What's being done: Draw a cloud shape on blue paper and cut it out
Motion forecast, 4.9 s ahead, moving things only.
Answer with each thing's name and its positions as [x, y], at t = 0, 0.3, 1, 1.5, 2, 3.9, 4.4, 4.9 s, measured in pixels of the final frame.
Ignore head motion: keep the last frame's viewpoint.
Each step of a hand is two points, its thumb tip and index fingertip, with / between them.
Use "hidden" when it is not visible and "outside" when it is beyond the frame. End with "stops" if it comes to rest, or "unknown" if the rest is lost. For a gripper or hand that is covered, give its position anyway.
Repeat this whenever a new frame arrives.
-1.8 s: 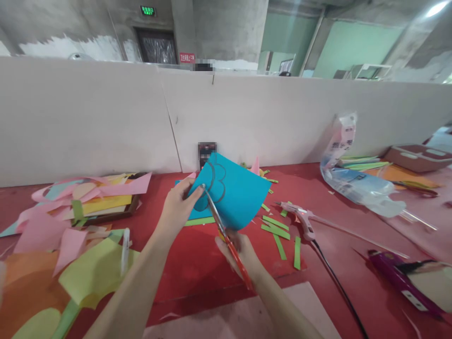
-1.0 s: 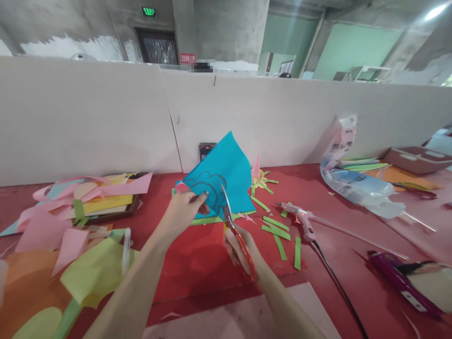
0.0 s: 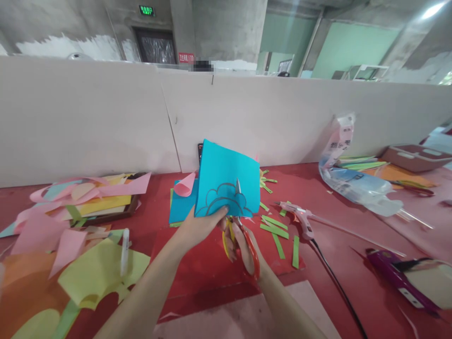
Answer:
left hand: [228, 205]/[225, 225] [234, 207]/[232, 220] [236, 207]/[236, 210] [232, 203]/[231, 220] [230, 200]/[228, 217] [234, 204]/[232, 224] [230, 200]/[228, 219] [224, 198]/[222, 226]
right hand: [232, 224]/[228, 237] [235, 223]/[231, 238] [234, 222]/[235, 245] [237, 222]/[234, 238] stops

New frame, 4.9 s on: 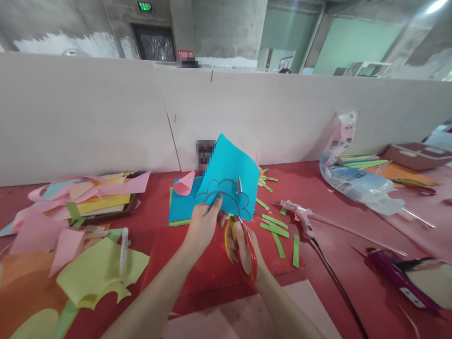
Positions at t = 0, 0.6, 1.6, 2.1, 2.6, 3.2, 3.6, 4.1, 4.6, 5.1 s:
blue paper with cloud outline: [230, 177] [230, 177] [226, 180] [222, 184] [219, 185] [224, 190] [224, 191] [225, 192] [224, 192] [229, 189]
red and yellow scissors: [239, 221] [238, 223] [233, 223] [229, 226] [228, 225] [233, 225] [233, 224] [231, 226] [229, 226] [235, 222]
left hand: [223, 197]/[221, 226] [217, 193]/[215, 222] [202, 188]/[189, 203] [196, 184]/[184, 200] [194, 183]/[185, 198] [205, 189]/[194, 203] [205, 189]/[193, 204] [203, 188]/[202, 197] [201, 186]/[198, 196] [204, 191]/[208, 194]
right hand: [236, 222]/[233, 239] [234, 223]/[231, 239] [228, 227]/[230, 243] [224, 230]/[230, 244] [222, 232]/[229, 244] [230, 226]/[228, 238] [229, 226]/[228, 238] [228, 228]/[229, 243] [225, 231]/[230, 245] [233, 224]/[231, 240]

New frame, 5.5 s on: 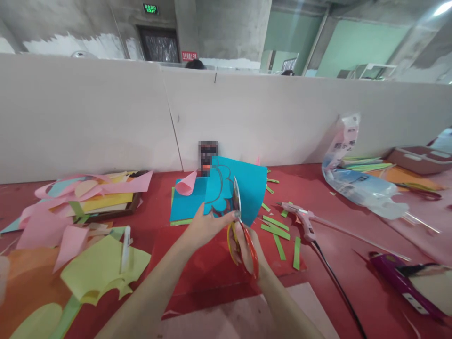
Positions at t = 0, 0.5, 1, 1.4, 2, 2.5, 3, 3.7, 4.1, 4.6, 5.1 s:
left hand: [234, 210]/[234, 210] [223, 200]/[225, 212] [228, 202]/[229, 215] [228, 201]/[229, 215] [225, 199]/[225, 210] [222, 196]/[223, 208] [218, 195]/[218, 207] [214, 192]/[215, 207] [213, 192]/[214, 206] stops
right hand: [235, 224]/[234, 240] [230, 229]/[230, 241] [234, 225]/[231, 237] [234, 226]/[231, 239] [234, 225]/[231, 240] [232, 226]/[232, 241] [230, 229]/[231, 243] stops

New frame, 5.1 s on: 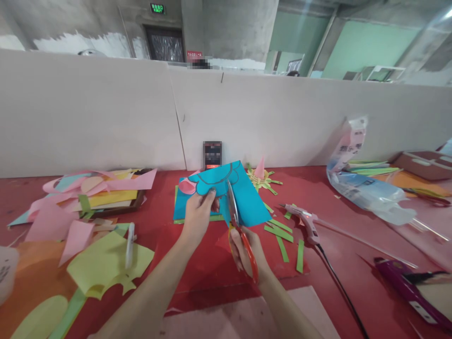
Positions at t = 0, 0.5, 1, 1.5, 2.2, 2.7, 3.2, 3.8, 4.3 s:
left hand: [215, 190]/[216, 206] [215, 190]/[217, 205] [197, 180]/[191, 166] [203, 184]/[202, 183] [205, 186]/[204, 182] [208, 186]/[207, 181] [232, 213]/[230, 213] [228, 203]/[227, 204] [224, 194]/[222, 198]

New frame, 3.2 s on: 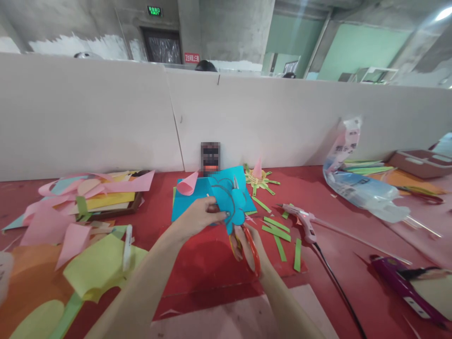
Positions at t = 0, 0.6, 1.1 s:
left hand: [229, 214]/[227, 213] [226, 203]/[225, 205] [221, 195]/[219, 198]

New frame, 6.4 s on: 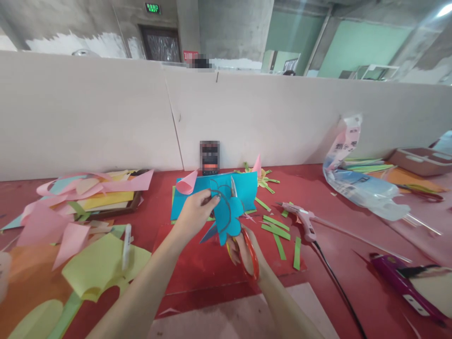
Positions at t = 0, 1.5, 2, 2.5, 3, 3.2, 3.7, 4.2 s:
red and yellow scissors: [241, 232] [236, 226] stops
left hand: [220, 197]/[213, 207] [213, 194]/[206, 203] [210, 192]/[199, 202] [212, 194]/[205, 203] [213, 196]/[208, 204] [213, 197]/[207, 206] [214, 198]/[208, 206] [212, 194]/[206, 202]
right hand: [229, 228]/[226, 222] [229, 223]/[232, 240] stops

